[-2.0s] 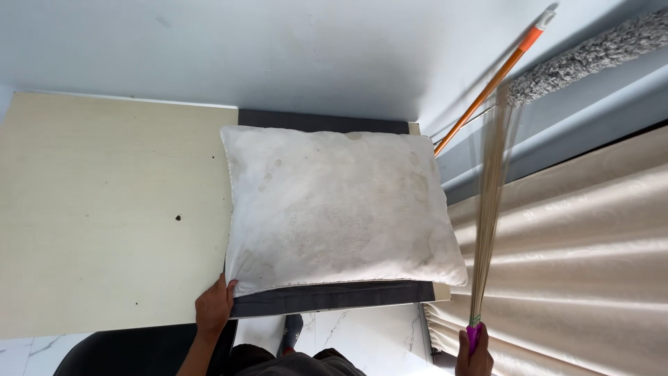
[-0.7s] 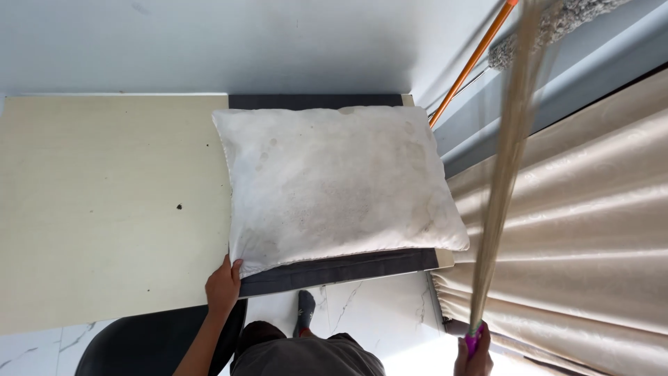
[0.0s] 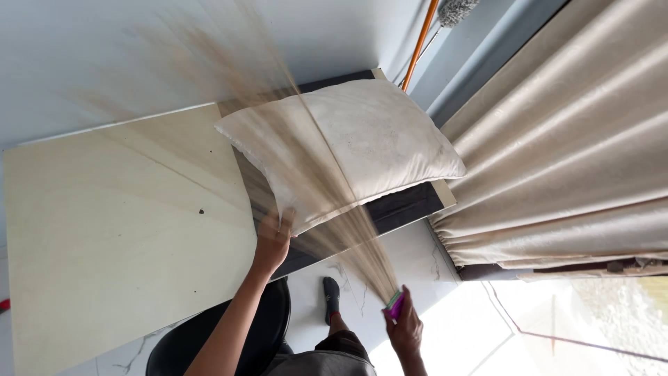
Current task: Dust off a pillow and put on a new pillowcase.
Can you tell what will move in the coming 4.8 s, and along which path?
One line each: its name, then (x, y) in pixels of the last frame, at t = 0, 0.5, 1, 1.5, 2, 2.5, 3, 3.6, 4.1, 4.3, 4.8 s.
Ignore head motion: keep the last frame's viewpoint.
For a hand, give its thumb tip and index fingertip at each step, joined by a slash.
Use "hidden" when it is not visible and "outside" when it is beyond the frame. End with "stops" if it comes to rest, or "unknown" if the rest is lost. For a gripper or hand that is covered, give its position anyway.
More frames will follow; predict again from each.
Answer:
stick broom with purple handle: (318, 198) (334, 208) (454, 144) (254, 187) (138, 196) (123, 198) stops
white pillow: (344, 146) (337, 159) (333, 165) (349, 154) (349, 154) (349, 154) (352, 159) (375, 144) (352, 308) (352, 313) (374, 314)
dark gray pillowcase: (391, 212) (391, 212) (391, 212) (391, 212) (391, 212) (391, 212) (391, 212) (391, 212) (391, 212) (391, 212) (346, 138)
left hand: (290, 210)/(297, 213) (282, 249)/(277, 248) (288, 257)/(280, 256) (268, 270)/(267, 277) (210, 296)/(216, 296) (237, 256)/(238, 254) (300, 183)/(255, 194) (334, 172)/(330, 179) (340, 263)/(341, 259) (325, 252)/(319, 261) (323, 216)/(322, 204)
right hand: (388, 307)/(411, 290) (386, 317)/(411, 300) (403, 283)/(425, 268) (307, 311)/(319, 287) (208, 257)/(220, 231) (238, 215)/(234, 208) (325, 146)/(328, 144) (418, 143)/(414, 147) (406, 195)/(403, 182) (389, 220)/(386, 200) (372, 253)/(366, 219)

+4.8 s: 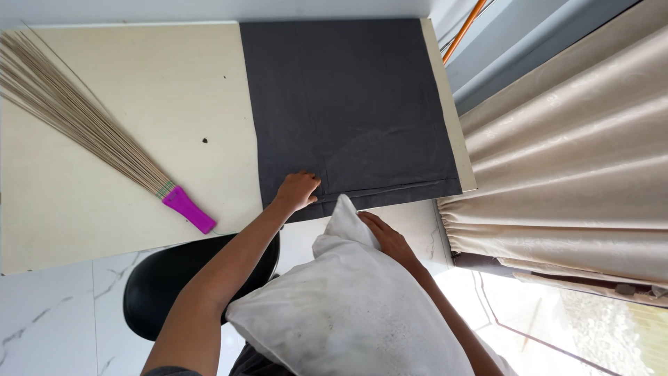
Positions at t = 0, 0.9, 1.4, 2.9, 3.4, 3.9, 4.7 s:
white pillow: (350, 319) (369, 271) (391, 230) (403, 185) (384, 198) (364, 208) (313, 204)
dark gray pillowcase: (350, 115) (351, 106) (347, 88) (301, 59) (280, 81) (290, 71) (284, 72)
left hand: (315, 198)/(315, 184) (309, 172)/(308, 173) (292, 169)/(287, 170) (294, 141)/(291, 139) (286, 168)/(279, 161) (302, 156)/(300, 143) (311, 100)/(305, 90)
right hand: (360, 250)/(359, 212) (324, 199)/(312, 177) (363, 154)/(360, 136) (303, 166)/(301, 148) (306, 175)/(294, 159) (392, 173)/(416, 170) (357, 189)/(363, 172)

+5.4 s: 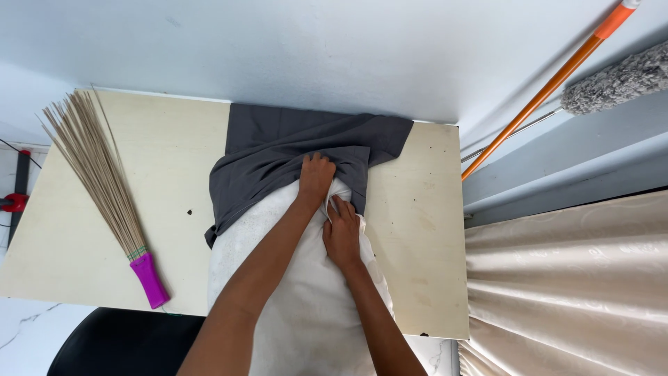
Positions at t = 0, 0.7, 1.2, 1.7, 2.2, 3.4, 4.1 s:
white pillow: (297, 277) (298, 278) (291, 276) (291, 285) (280, 281) (295, 271) (311, 289)
dark gray pillowcase: (297, 144) (302, 171) (296, 165) (265, 173) (257, 176) (287, 145) (303, 188)
left hand: (324, 172)/(325, 172) (352, 254)/(351, 250) (223, 220)/(224, 206) (189, 250)/(189, 240) (202, 268)/(207, 259) (270, 189)/(269, 172) (305, 276)/(307, 264)
right hand: (330, 222)/(328, 202) (341, 234)/(343, 212) (322, 255)/(336, 233) (247, 256)/(255, 229) (246, 248)/(255, 228) (356, 254)/(357, 241) (310, 259)/(319, 240)

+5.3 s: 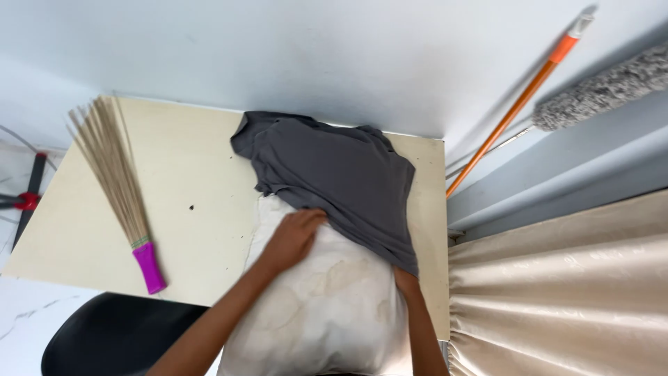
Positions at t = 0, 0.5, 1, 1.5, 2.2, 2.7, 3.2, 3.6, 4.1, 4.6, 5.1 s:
white pillow: (326, 266) (312, 276) (315, 270) (298, 293) (299, 307) (296, 296) (315, 301) (382, 300) (322, 270) (297, 241) (333, 215)
dark gray pillowcase: (339, 183) (324, 190) (280, 187) (269, 204) (296, 215) (303, 201) (306, 208) (340, 201) (265, 200) (266, 193) (316, 187)
left hand: (316, 237)/(328, 221) (260, 219)/(258, 210) (226, 245)/(224, 240) (257, 288)/(253, 281) (367, 293)/(375, 286) (306, 288)/(305, 284) (272, 266)/(255, 234) (307, 258)/(309, 234) (297, 269)/(298, 247) (288, 234)/(292, 223) (343, 228)/(345, 220)
right hand: (403, 276)/(411, 273) (387, 270)/(398, 265) (256, 265)/(266, 236) (260, 299)/(264, 288) (340, 301)/(356, 280) (397, 274)/(401, 266) (384, 273)/(383, 274) (351, 315)/(361, 300) (296, 337)/(315, 309) (269, 328)/(268, 328) (293, 332)/(309, 318)

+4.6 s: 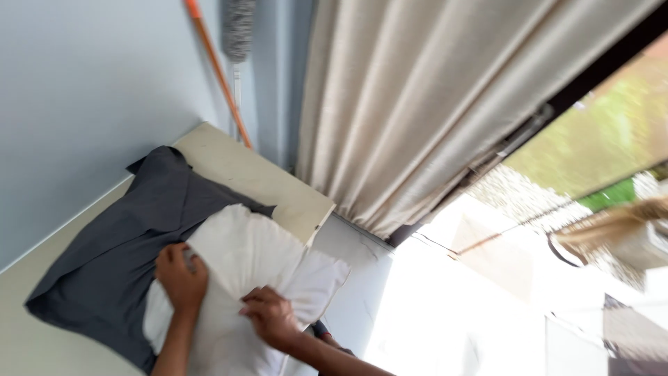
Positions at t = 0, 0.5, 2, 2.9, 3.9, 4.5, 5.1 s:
white pillow: (224, 272) (230, 231) (230, 231) (256, 257) (251, 262) (263, 257) (273, 243)
dark gray pillowcase: (130, 240) (162, 199) (213, 115) (172, 187) (185, 203) (211, 182) (218, 187)
left hand: (194, 257)/(187, 247) (222, 210)/(218, 206) (376, 165)/(377, 155) (209, 217)/(201, 213) (251, 198)/(247, 192) (277, 216)/(274, 214) (207, 254)/(201, 248)
right hand: (248, 312)/(247, 313) (261, 291)/(263, 274) (373, 175)/(381, 153) (249, 233)/(249, 202) (284, 225)/(287, 196) (287, 215)/(291, 206) (306, 209)/(306, 193)

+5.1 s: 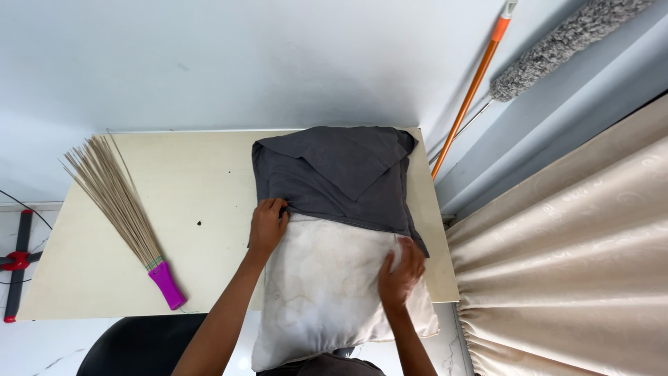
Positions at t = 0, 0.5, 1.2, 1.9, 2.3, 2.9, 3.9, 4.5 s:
white pillow: (334, 251) (345, 255) (329, 251) (321, 257) (325, 265) (329, 256) (371, 251) (371, 250)
dark gray pillowcase: (334, 178) (296, 184) (260, 184) (263, 188) (295, 194) (300, 192) (343, 177) (345, 179)
left hand: (285, 213)/(286, 205) (280, 261)/(285, 257) (265, 277)/(267, 267) (341, 237)/(341, 222) (360, 228)/(363, 222) (382, 264)/(363, 235) (289, 283)/(286, 272) (340, 249)/(343, 245)
right hand: (384, 251)/(396, 238) (283, 248)/(301, 225) (281, 263)/(296, 242) (387, 234)/(407, 224) (369, 245)/(374, 227) (395, 204)/(404, 204) (346, 269)/(345, 259) (339, 272)/(343, 240)

